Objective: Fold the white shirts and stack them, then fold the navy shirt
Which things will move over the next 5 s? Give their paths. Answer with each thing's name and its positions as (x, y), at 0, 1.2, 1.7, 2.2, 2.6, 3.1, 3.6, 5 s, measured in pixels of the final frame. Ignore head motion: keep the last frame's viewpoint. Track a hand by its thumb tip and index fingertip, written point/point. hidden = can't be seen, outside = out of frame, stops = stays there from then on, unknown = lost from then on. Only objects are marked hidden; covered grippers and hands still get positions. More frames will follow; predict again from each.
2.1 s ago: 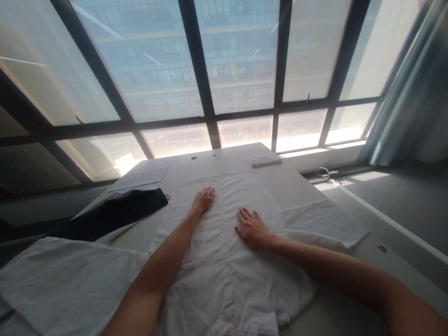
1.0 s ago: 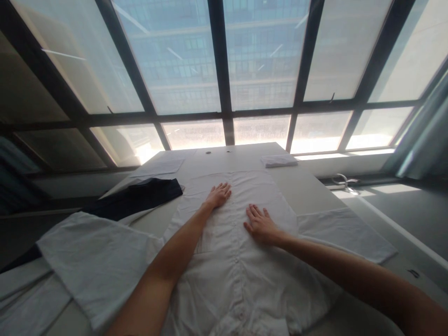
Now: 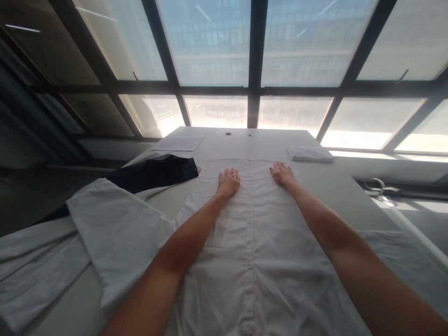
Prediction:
white button-up shirt: (251, 235) (251, 235) (251, 235) (251, 235) (251, 235) (251, 235) (251, 235) (253, 245)
left hand: (238, 177)/(237, 171) (251, 184)/(255, 177) (223, 174)/(222, 168) (254, 195)/(252, 185) (251, 194)/(253, 184) (249, 193)/(251, 183) (257, 196)/(255, 183) (254, 193)/(255, 183)
right hand: (271, 168)/(275, 164) (278, 173)/(281, 167) (277, 173)/(281, 168) (279, 173)/(280, 171) (260, 183)/(260, 177) (275, 192)/(276, 182) (281, 193)/(282, 183) (420, 242)/(417, 223)

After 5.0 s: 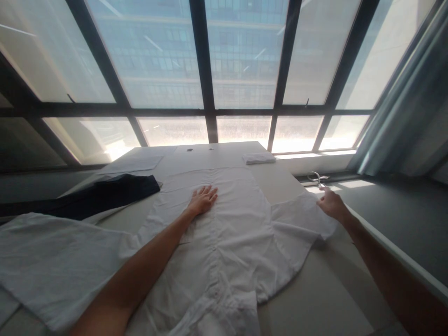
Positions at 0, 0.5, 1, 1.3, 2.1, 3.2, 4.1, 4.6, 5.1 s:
left hand: (216, 196)/(217, 188) (216, 196)/(216, 189) (215, 197)/(216, 190) (215, 197)/(216, 190) (228, 181)/(239, 187) (205, 197)/(209, 199) (189, 185)/(185, 182) (175, 179)/(175, 177) (181, 185)/(179, 186)
right hand: (320, 200)/(318, 189) (265, 190)/(262, 183) (292, 199)/(293, 197) (295, 200)/(299, 196) (253, 190)/(248, 173) (276, 195)/(270, 196) (273, 198)/(266, 193) (267, 203)/(261, 201) (266, 203)/(268, 211)

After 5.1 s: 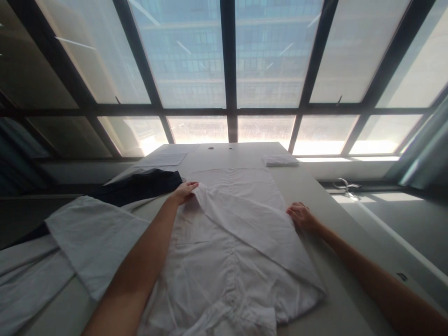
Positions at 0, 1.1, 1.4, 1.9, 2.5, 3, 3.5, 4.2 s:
left hand: (203, 183)/(201, 183) (198, 190)/(196, 183) (204, 190)/(198, 182) (305, 287)/(318, 267) (323, 291)/(322, 277) (261, 224)/(262, 211) (240, 211)/(241, 201) (240, 211)/(242, 201)
right hand: (287, 211)/(289, 218) (288, 210)/(287, 212) (288, 212)/(285, 209) (287, 212)/(284, 209) (288, 211)/(283, 209) (292, 206)/(286, 207) (268, 235)/(269, 216) (289, 215)/(285, 204)

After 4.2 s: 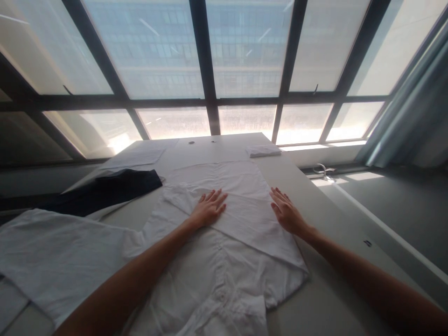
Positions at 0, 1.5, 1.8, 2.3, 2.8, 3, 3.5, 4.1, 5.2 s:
left hand: (225, 205)/(226, 195) (195, 188)/(191, 182) (194, 188)/(191, 182) unknown
right hand: (272, 204)/(268, 193) (263, 227)/(260, 209) (272, 215)/(277, 206) (274, 206)/(275, 198) (233, 199)/(235, 188) (249, 190)/(253, 182) (256, 188)/(259, 180) (257, 188)/(260, 181) (260, 187)/(264, 180)

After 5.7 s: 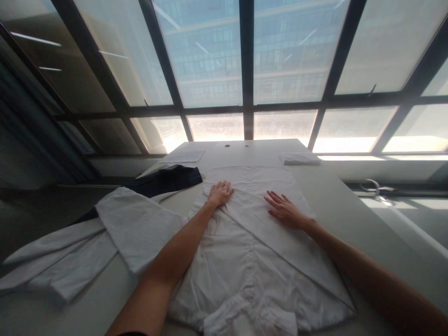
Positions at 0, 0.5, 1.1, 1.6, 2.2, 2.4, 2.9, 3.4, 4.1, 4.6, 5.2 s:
left hand: (233, 189)/(230, 183) (276, 222)/(276, 204) (333, 310)/(351, 279) (334, 323)/(361, 310) (237, 199)/(238, 190) (231, 195)/(231, 186) (231, 188)/(225, 181) (252, 204)/(253, 192) (232, 189)/(228, 182) unknown
right hand: (270, 209)/(265, 197) (276, 206)/(270, 197) (279, 203)/(273, 195) (279, 204)/(272, 195) (279, 205)/(273, 197) (279, 205)/(273, 197) (279, 205)/(273, 197) (263, 220)/(259, 203) (263, 222)/(259, 208) (284, 212)/(284, 199) (293, 206)/(297, 195)

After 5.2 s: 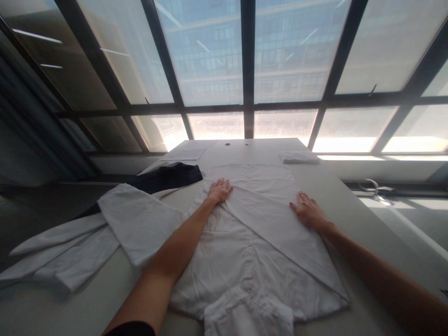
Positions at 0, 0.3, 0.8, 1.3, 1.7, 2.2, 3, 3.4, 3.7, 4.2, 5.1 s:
right hand: (291, 203)/(295, 193) (292, 203)/(295, 194) (234, 208)/(234, 195) (274, 180)/(275, 174) (280, 176)/(282, 172) (237, 214)/(231, 201) (261, 227)/(258, 209) (290, 210)/(290, 198) (305, 206)/(301, 197) (303, 201)/(300, 191) (309, 279)/(289, 245)

